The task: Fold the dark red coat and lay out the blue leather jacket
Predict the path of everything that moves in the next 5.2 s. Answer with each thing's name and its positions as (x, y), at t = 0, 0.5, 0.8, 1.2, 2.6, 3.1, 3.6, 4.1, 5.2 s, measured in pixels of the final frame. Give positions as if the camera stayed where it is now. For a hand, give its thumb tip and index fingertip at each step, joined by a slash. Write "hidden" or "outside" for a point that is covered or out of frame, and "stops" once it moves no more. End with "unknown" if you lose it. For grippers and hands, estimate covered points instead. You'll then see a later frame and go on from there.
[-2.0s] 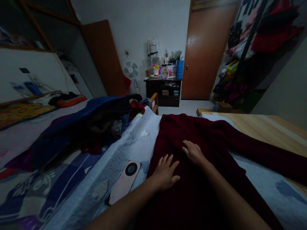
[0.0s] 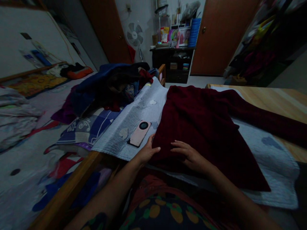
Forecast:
dark red coat: (196, 123) (195, 124) (195, 125) (195, 123) (192, 120) (193, 118) (194, 117) (194, 116) (194, 121)
left hand: (161, 149)/(157, 134) (160, 152)/(163, 140) (157, 153)/(162, 142) (169, 123)/(167, 115) (173, 104)/(172, 99) (178, 99)/(176, 96) (178, 99)/(176, 91) (182, 96)/(179, 93) (184, 99)/(180, 96)
right hand: (180, 157)/(171, 152) (185, 162)/(173, 156) (184, 169)/(172, 159) (178, 158)/(175, 157) (175, 132)/(174, 122) (176, 133)/(173, 123) (189, 116)/(192, 110) (186, 119)/(190, 113) (213, 118)/(215, 114)

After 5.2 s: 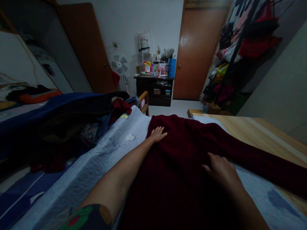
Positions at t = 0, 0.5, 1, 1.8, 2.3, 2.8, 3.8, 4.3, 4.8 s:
dark red coat: (182, 165) (184, 171) (183, 172) (186, 175) (184, 171) (184, 184) (183, 171) (181, 170) (181, 169)
right hand: (204, 164)/(206, 156) (223, 159)/(222, 158) (183, 202)/(173, 199) (226, 177)/(221, 169) unknown

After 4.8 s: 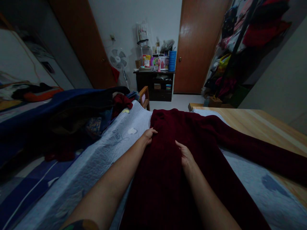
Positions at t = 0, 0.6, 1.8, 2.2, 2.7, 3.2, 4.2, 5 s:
dark red coat: (181, 158) (182, 157) (182, 151) (182, 151) (182, 153) (186, 163) (184, 161) (181, 152)
left hand: (158, 134)/(159, 128) (160, 135)/(161, 128) (163, 111)/(163, 111) (165, 119)/(166, 113) (168, 128)/(167, 123) (167, 134)/(167, 129) (152, 172)/(141, 154) (154, 123)/(153, 122)

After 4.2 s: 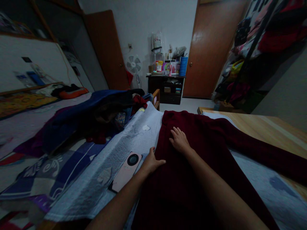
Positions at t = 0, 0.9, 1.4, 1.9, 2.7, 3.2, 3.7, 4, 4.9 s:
dark red coat: (193, 156) (190, 149) (190, 148) (190, 149) (190, 148) (190, 149) (191, 150) (191, 153) (195, 165)
left hand: (165, 162)/(155, 147) (165, 122)/(164, 122) (168, 118)/(168, 119) (169, 115)/(167, 118) (167, 115)/(160, 111) (173, 126)/(173, 121) (170, 129)/(171, 125) (171, 130)/(171, 125) (177, 181)/(176, 163)
right hand: (171, 139)/(171, 131) (168, 145)/(168, 137) (168, 145)/(168, 137) (168, 145)/(168, 137) (167, 145)/(168, 137) (168, 145)/(168, 137) (168, 145)/(168, 138) (166, 154)/(167, 144) (184, 215)/(176, 192)

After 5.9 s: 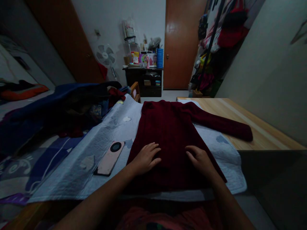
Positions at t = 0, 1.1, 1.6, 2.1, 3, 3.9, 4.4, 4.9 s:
dark red coat: (168, 138) (167, 139) (168, 141) (166, 139) (166, 141) (157, 141) stops
left hand: (159, 162)/(162, 150) (160, 158)/(164, 150) (163, 151)/(168, 144) (177, 127)/(171, 114) (170, 114)/(170, 115) (134, 117)/(137, 114) (127, 122)/(130, 119) (144, 129)/(143, 128)
right hand: (188, 152)/(184, 149) (206, 121)/(210, 119) (200, 115)/(202, 109) (171, 135)/(166, 127) (197, 158)/(195, 147) (177, 175)/(169, 156) (175, 183)/(168, 161) (175, 158)/(171, 162)

